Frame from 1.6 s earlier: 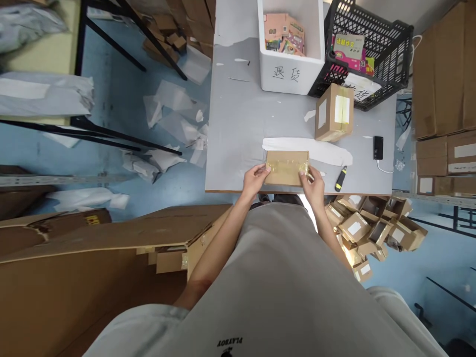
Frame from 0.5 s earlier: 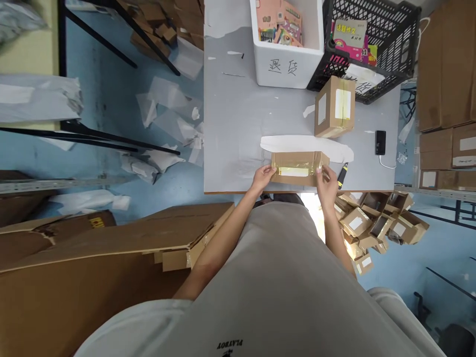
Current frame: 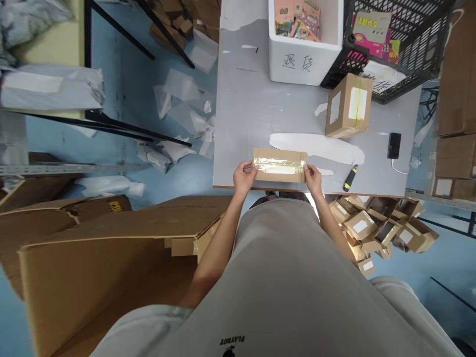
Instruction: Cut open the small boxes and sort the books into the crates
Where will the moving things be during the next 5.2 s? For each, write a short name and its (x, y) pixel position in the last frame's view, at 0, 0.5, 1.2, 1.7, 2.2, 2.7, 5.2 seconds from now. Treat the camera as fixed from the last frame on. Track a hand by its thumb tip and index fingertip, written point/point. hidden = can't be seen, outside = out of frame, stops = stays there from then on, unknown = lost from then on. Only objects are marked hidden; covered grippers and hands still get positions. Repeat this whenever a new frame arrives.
small taped cardboard box: (280, 166) (282, 164) (303, 166) (292, 166) (302, 166) (311, 171) (292, 164)
left hand: (259, 166)/(253, 164) (266, 172)/(257, 163) (287, 167)/(280, 162) (275, 166)/(269, 161) (276, 161)/(274, 166) (284, 164)/(281, 162) (265, 145)/(270, 156)
right hand: (304, 165)/(303, 167) (307, 166)/(305, 167) (314, 168)/(319, 163) (307, 166)/(306, 167) (330, 168)/(328, 165) (332, 171)/(329, 166) (323, 149)/(311, 160)

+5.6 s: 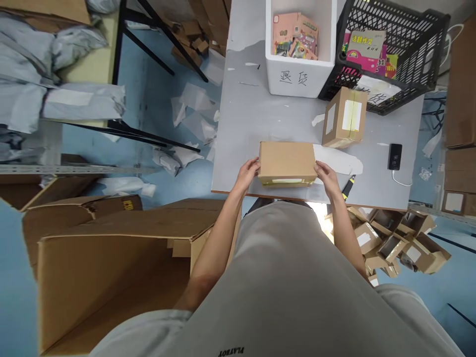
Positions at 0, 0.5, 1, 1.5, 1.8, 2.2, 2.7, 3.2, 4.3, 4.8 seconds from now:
larger cardboard box with white label: (345, 118) (345, 118) (345, 118) (345, 118) (342, 118) (312, 106) (308, 100) stops
black and yellow utility knife: (348, 186) (348, 186) (348, 186) (348, 186) (348, 186) (348, 186) (347, 185) (334, 175) (272, 174) (271, 171)
right hand: (314, 166)/(313, 163) (304, 172)/(303, 169) (308, 176)/(305, 170) (352, 145)/(352, 144) (345, 133)/(343, 138) (291, 116)/(288, 123) (345, 171)/(352, 173) (333, 170)/(333, 173) (277, 176)/(281, 174) (276, 174)/(280, 173)

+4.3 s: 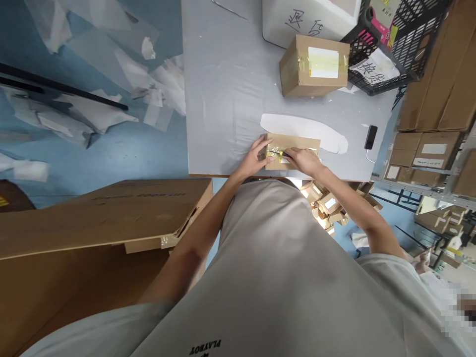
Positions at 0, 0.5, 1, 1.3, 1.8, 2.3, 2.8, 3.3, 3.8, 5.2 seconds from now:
small taped cardboard box: (292, 153) (292, 153) (292, 152) (293, 151) (291, 151) (280, 152) (270, 145) (295, 147) (298, 148) (298, 151)
black and yellow utility knife: (283, 156) (285, 153) (296, 153) (331, 155) (328, 154) (322, 158) (316, 158) (331, 153) (306, 166) (289, 173)
left hand: (275, 159)/(272, 140) (274, 159)/(272, 140) (273, 157)/(269, 138) (274, 155)/(267, 137) (269, 152)/(259, 139) (256, 150)/(242, 140) (234, 145)/(219, 133) (270, 146)/(267, 134) (278, 142)/(275, 135) (282, 145)/(277, 141)
right hand: (283, 157)/(284, 155) (283, 155)/(284, 153) (301, 153)/(295, 154) (326, 156)/(322, 157) (320, 156)/(316, 155) (311, 160)/(303, 157) (300, 155)/(299, 159) (315, 151)/(315, 151) (301, 167)/(294, 156) (292, 180)/(288, 173)

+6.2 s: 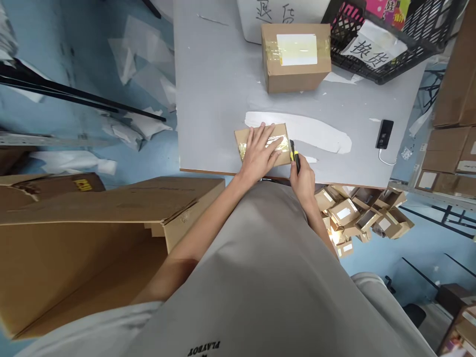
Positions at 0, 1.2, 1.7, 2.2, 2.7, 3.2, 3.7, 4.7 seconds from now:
small taped cardboard box: (263, 145) (263, 145) (237, 151) (273, 152) stops
black and yellow utility knife: (295, 157) (293, 161) (290, 152) (279, 153) (266, 155) (263, 155) (257, 154) (310, 158)
left hand: (287, 152)/(286, 141) (284, 152)/(286, 141) (229, 161)/(226, 142) (246, 157)/(246, 141) (250, 159)/(254, 144) (251, 160)/(255, 143) (252, 158)/(254, 143) (251, 160)/(250, 143)
right hand: (295, 162)/(293, 153) (295, 169)/(296, 160) (284, 146)/(283, 150) unknown

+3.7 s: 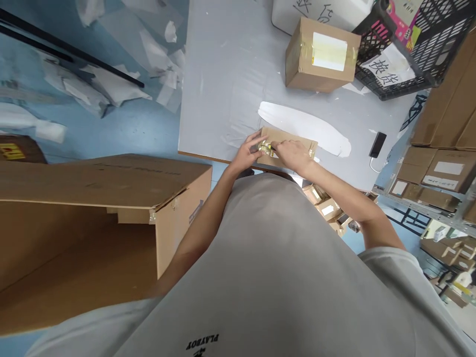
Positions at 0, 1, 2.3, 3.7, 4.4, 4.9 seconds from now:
black and yellow utility knife: (274, 149) (319, 159) (322, 153) (277, 168) (273, 167) (282, 175)
right hand: (279, 150)/(274, 147) (322, 163)/(318, 162) (308, 151)/(311, 155) (275, 171)/(274, 162) (273, 176)/(273, 169) (285, 181)/(281, 172)

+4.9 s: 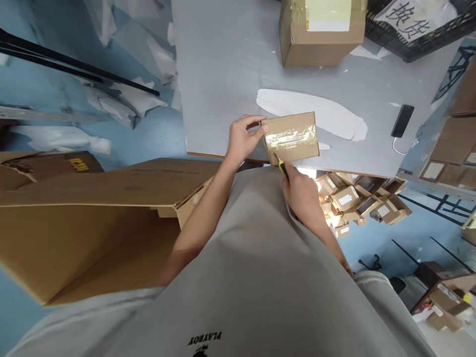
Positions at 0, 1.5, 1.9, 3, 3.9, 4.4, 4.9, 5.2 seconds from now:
small taped cardboard box: (291, 138) (289, 138) (291, 141) (293, 141) (287, 124) (290, 129) (284, 139) (284, 139)
black and yellow utility knife: (283, 167) (323, 147) (323, 156) (340, 137) (338, 141) stops
left hand: (273, 127)/(268, 120) (311, 136)/(310, 134) (314, 138)/(313, 137) (286, 135)/(264, 113) (256, 111)/(262, 117) (261, 115)/(263, 113) (260, 141)/(264, 125) (253, 133)/(259, 118)
right hand: (286, 173)/(282, 163) (319, 149)/(316, 139) (321, 157)/(319, 150) (334, 142)/(342, 134) (319, 136)/(316, 140) (321, 139)/(319, 139) (310, 142)/(306, 144) (314, 142)/(312, 140)

